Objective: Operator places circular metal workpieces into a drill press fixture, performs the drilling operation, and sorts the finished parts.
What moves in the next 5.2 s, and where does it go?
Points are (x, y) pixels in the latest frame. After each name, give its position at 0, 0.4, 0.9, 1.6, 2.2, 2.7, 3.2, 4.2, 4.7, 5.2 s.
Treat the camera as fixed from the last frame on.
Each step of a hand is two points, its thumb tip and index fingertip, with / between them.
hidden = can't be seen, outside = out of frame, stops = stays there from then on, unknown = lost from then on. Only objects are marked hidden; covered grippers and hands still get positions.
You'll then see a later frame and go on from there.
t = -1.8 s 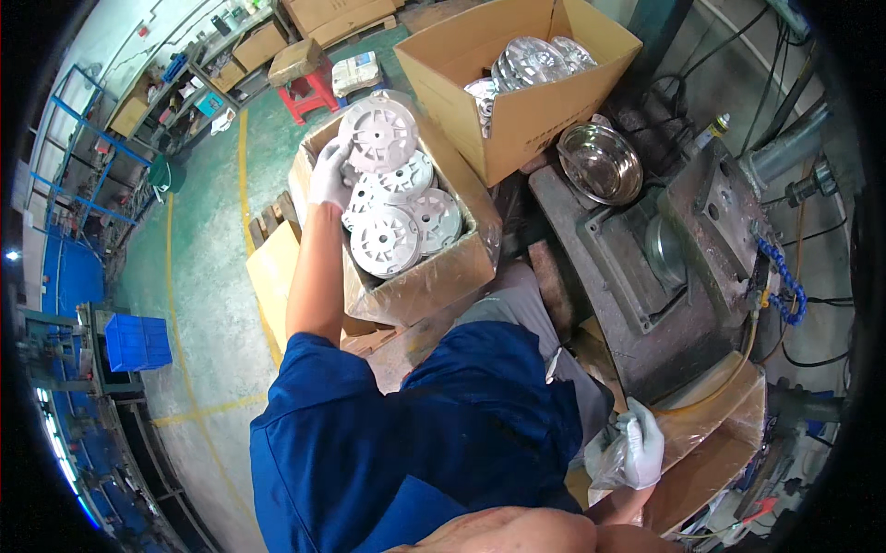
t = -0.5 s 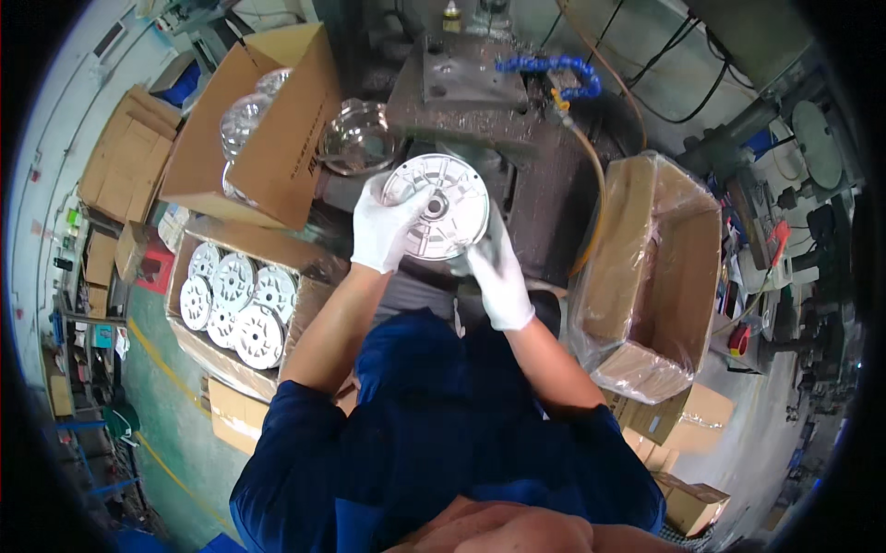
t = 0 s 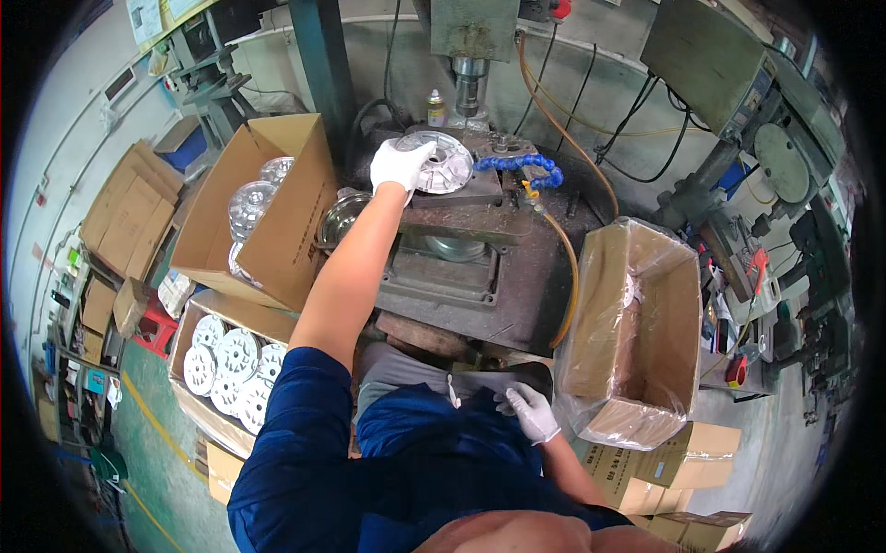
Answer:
round silver metal disc: (435, 163) (437, 166) (437, 165) (440, 165) (441, 166) (438, 166) (439, 161) (378, 209) (539, 367) (601, 337)
left hand: (433, 145)/(405, 143) (435, 153)/(401, 164) (432, 153)/(404, 156) (433, 153)/(404, 156) (434, 151)/(408, 155) (433, 152)/(404, 156) (419, 141)/(400, 144) (356, 189)/(360, 188) (438, 340)/(445, 333) (324, 352)/(328, 352)
right hand: (507, 392)/(501, 387) (505, 389)/(503, 384) (496, 402)/(496, 393) (481, 399)/(480, 395) (484, 399)/(483, 396) (487, 396)/(485, 393) (488, 395)/(486, 393) (486, 405)/(488, 387) (574, 368)/(579, 350) (615, 331)/(613, 337)

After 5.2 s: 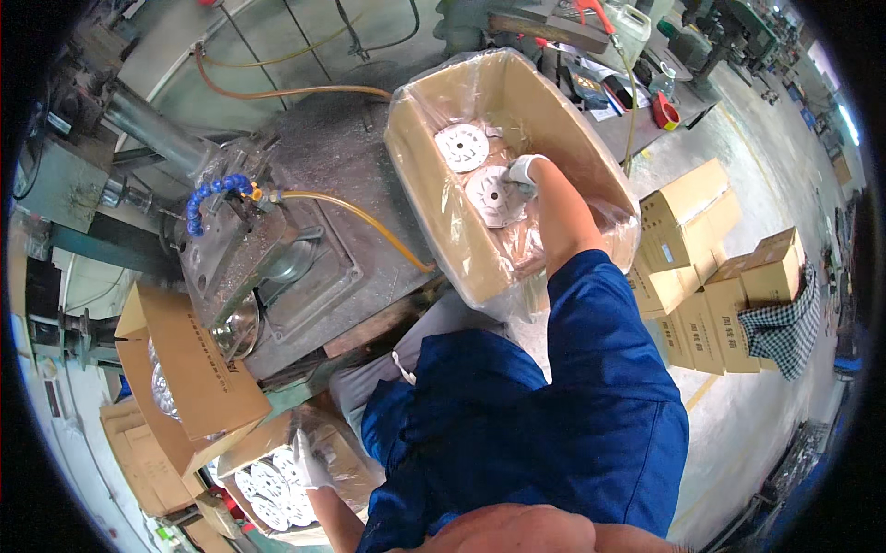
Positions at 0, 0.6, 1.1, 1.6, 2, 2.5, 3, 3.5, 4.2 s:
round silver metal disc: (269, 481) (269, 481) (269, 481) (271, 475) (229, 471) (304, 376) (197, 286) (208, 238) (208, 237)
left hand: (297, 432)/(304, 426) (304, 450)/(305, 442) (277, 522)/(283, 518) (269, 481)/(262, 489) (253, 466)/(261, 476) (298, 380)/(240, 366) (191, 275)/(180, 282) (202, 230)/(198, 253) (200, 229)/(196, 248)
right hand: (503, 180)/(508, 185) (504, 168)/(502, 173) (450, 277)/(448, 246) (389, 351)/(393, 315) (328, 400)/(318, 380) (321, 342)/(312, 341) (400, 341)/(397, 349) (429, 343)/(429, 344) (430, 358)/(430, 351)

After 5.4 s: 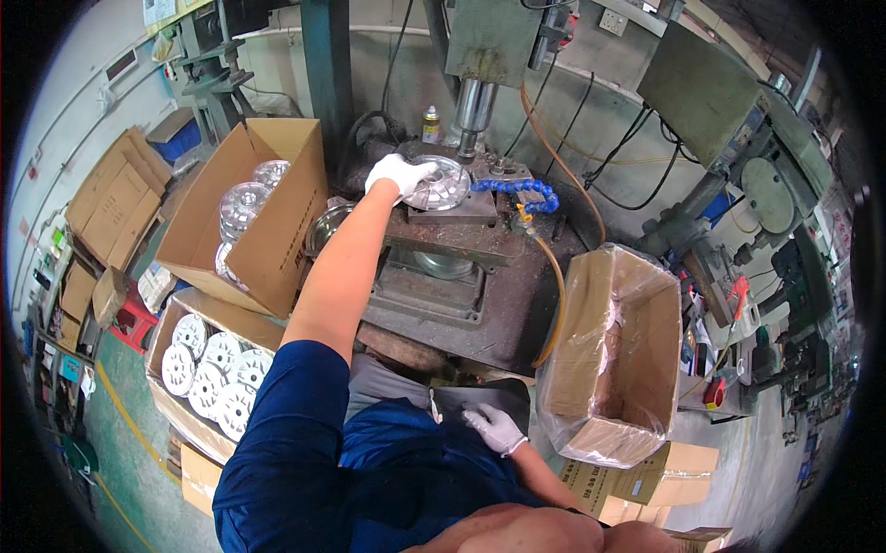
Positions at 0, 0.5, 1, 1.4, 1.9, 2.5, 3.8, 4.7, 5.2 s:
round silver metal disc: (433, 182) (434, 181) (381, 283) (577, 372) (581, 406) (580, 412) hidden hidden hidden
round silver metal disc: (177, 369) (177, 369) (177, 369) (177, 369) (177, 369) (177, 369) (169, 364) (357, 332) (426, 369)
left hand: (434, 168)/(404, 171) (434, 166)/(401, 168) (373, 252)/(387, 247) (394, 342)/(404, 346) (278, 350)/(293, 357) (270, 358)/(280, 363) (153, 370)/(159, 373) (309, 339)/(315, 330) (401, 387)/(408, 371)
right hand: (466, 416)/(468, 409) (470, 417)/(473, 409) (476, 416)/(489, 381) (607, 377)/(611, 367) (583, 390)/(582, 395) (591, 384)/(593, 384) (593, 390)/(603, 384) (499, 372)/(476, 384) (486, 326)/(428, 360)

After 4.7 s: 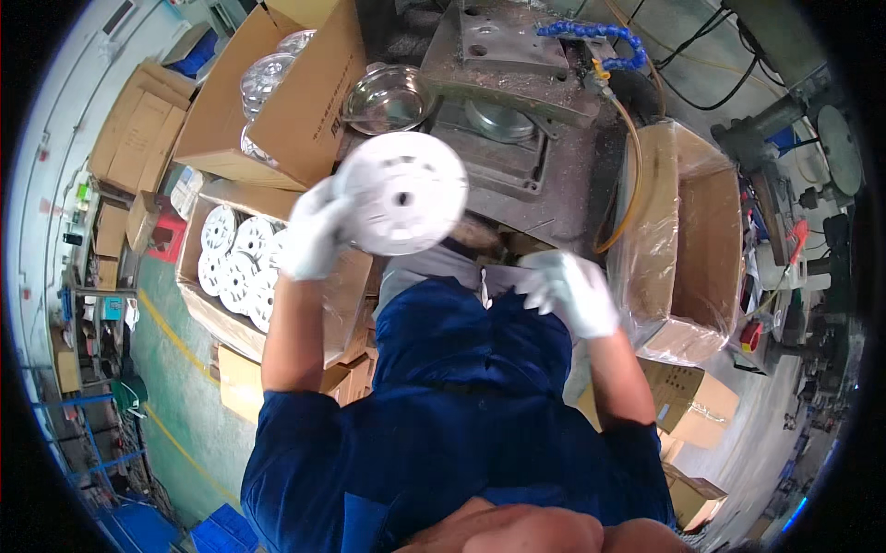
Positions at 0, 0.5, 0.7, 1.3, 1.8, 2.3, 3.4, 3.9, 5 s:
round silver metal disc: (401, 194) (481, 239) (476, 228) (451, 127) (492, 40) stops
left hand: (344, 205)/(351, 195) (452, 259)/(462, 239) (481, 273)/(492, 246) (462, 110)/(437, 86) (502, 22)/(452, 10) (497, 23)/(450, 31) (490, 23)/(454, 24) (488, 23)/(454, 23) (469, 1)/(440, 6)
right hand: (566, 250)/(536, 262) (553, 194)/(483, 229) (520, 218)/(487, 217) (539, 248)/(516, 252) (549, 289)/(536, 290) (539, 291)/(533, 293) (517, 278)/(509, 280) (535, 259)/(513, 265) (563, 278)/(539, 278)

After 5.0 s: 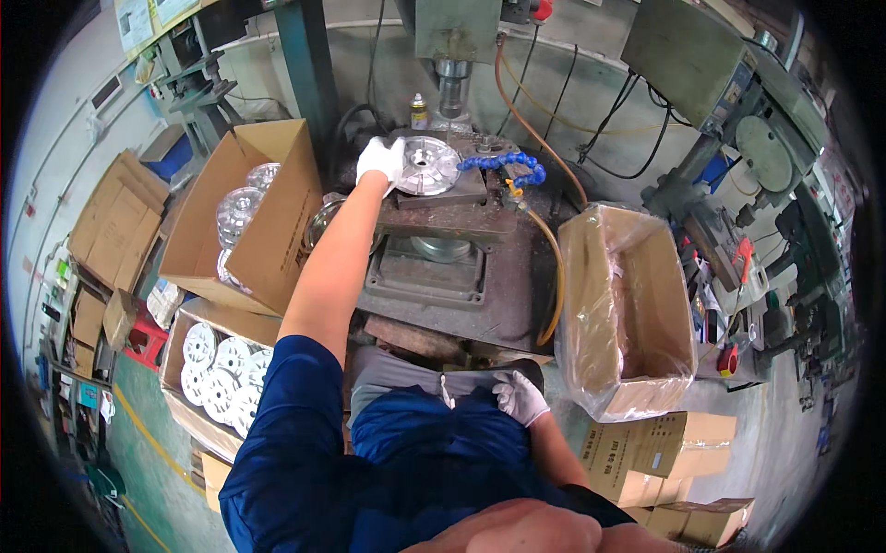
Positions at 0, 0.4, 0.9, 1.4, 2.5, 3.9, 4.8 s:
round silver metal disc: (425, 166) (352, 248) (585, 328) (593, 270) hidden (621, 271) (621, 271)
round silver metal disc: (199, 343) (199, 343) (199, 343) (199, 343) (203, 349) (432, 306) (411, 295)
plastic-lined cardboard box: (626, 312) (626, 312) (626, 312) (626, 312) (592, 318) (623, 309) (623, 309)
left hand: (403, 138)/(381, 142) (336, 215)/(337, 223) (411, 322)/(406, 302) (309, 362)/(305, 356) (173, 358)/(186, 358) (428, 313)/(390, 278) (409, 292)/(364, 259)
right hand: (519, 372)/(497, 376) (502, 385)/(482, 377) (618, 331)/(608, 319) (625, 273)/(624, 270) (564, 362)/(560, 338) (458, 315)/(453, 294) (439, 316)/(430, 305)

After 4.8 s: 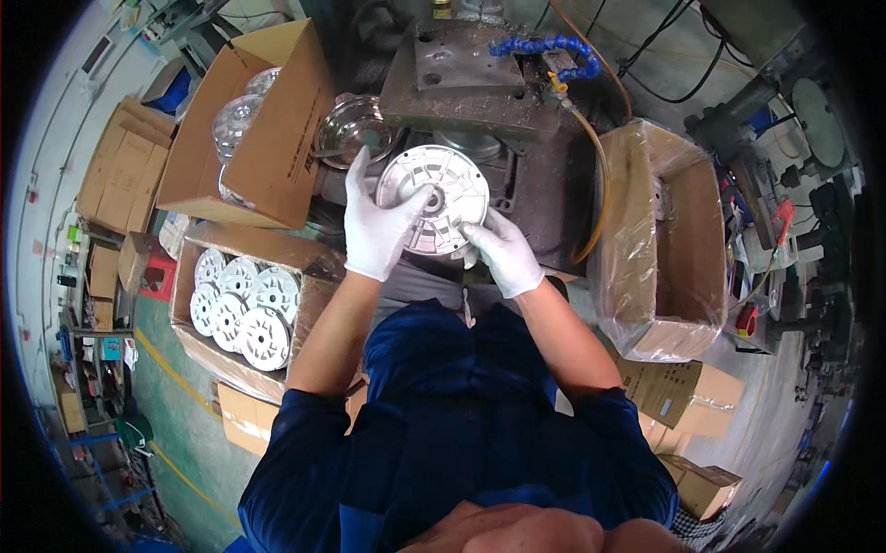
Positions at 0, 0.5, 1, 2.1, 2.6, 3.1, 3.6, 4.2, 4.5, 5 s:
round silver metal disc: (432, 199) (433, 60) (447, 58) (447, 62) (450, 61) (451, 61) (449, 61) (447, 59) (434, 54) (491, 305)
left hand: (431, 195)/(378, 158) (437, 45)/(393, 42) (449, 41)/(410, 54) (445, 44)/(403, 53) (447, 44)/(405, 51) (447, 45)/(407, 51) (447, 43)/(406, 51) (448, 44)/(407, 52) (433, 36)/(392, 42) (459, 243)/(482, 262)
right hand: (465, 224)/(455, 211) (492, 279)/(478, 277) (510, 304)/(504, 306) (499, 312)/(499, 309) (507, 300)/(504, 305) (510, 301)/(505, 305) (511, 302)/(505, 305) (511, 301)/(506, 304) (513, 299)/(508, 303) (515, 315)/(518, 282)

